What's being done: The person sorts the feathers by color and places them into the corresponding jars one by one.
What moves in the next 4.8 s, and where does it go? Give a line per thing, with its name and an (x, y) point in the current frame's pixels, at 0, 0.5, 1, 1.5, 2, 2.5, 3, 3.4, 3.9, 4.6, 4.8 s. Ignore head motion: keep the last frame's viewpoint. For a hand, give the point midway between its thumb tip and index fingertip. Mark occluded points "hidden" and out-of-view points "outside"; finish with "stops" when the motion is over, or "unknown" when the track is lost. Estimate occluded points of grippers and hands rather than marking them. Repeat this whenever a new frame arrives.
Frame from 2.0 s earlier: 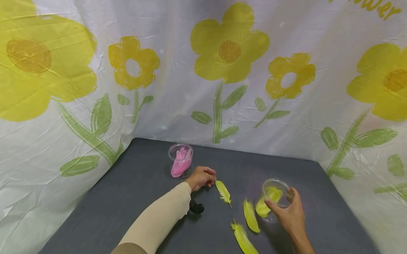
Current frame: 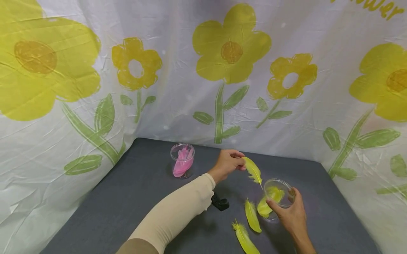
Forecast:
yellow feather with thin quill: (252, 169) (270, 172) (278, 185) (279, 192) (277, 195) (279, 198) hidden hidden hidden hidden hidden
left hand: (242, 160) (259, 162) (268, 173) (272, 182) (273, 182) (267, 176) (248, 170) (239, 178) (233, 202) (233, 218) (234, 222)

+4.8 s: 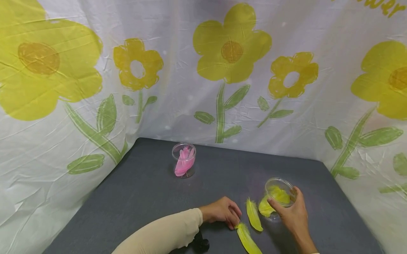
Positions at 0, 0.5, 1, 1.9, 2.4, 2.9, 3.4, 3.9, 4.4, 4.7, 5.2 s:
large yellow feather: (247, 239) (247, 239) (250, 234) (255, 180) (273, 179) (279, 188) (282, 194) (278, 199) (278, 199) (278, 199) hidden
left hand: (236, 221) (238, 222) (238, 212) (240, 163) (258, 161) (268, 169) (273, 177) (275, 181) (274, 178) (266, 169) (250, 163)

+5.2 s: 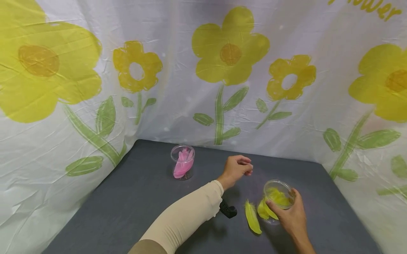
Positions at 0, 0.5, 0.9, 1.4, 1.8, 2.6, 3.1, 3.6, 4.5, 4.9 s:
curved yellow feather: (252, 218) (252, 218) (252, 218) (252, 218) (252, 218) (252, 219) (253, 220) (254, 219) (247, 177) (259, 169)
left hand: (248, 164) (245, 171) (242, 180) (244, 193) (246, 197) (249, 199) (251, 200) (248, 198) (234, 159) (243, 151)

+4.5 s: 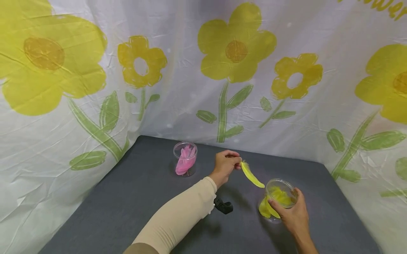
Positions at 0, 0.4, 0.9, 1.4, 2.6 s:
curved yellow feather: (251, 176) (263, 168) (276, 178) (281, 194) hidden
left hand: (238, 157) (246, 150) (262, 159) (271, 175) (255, 172)

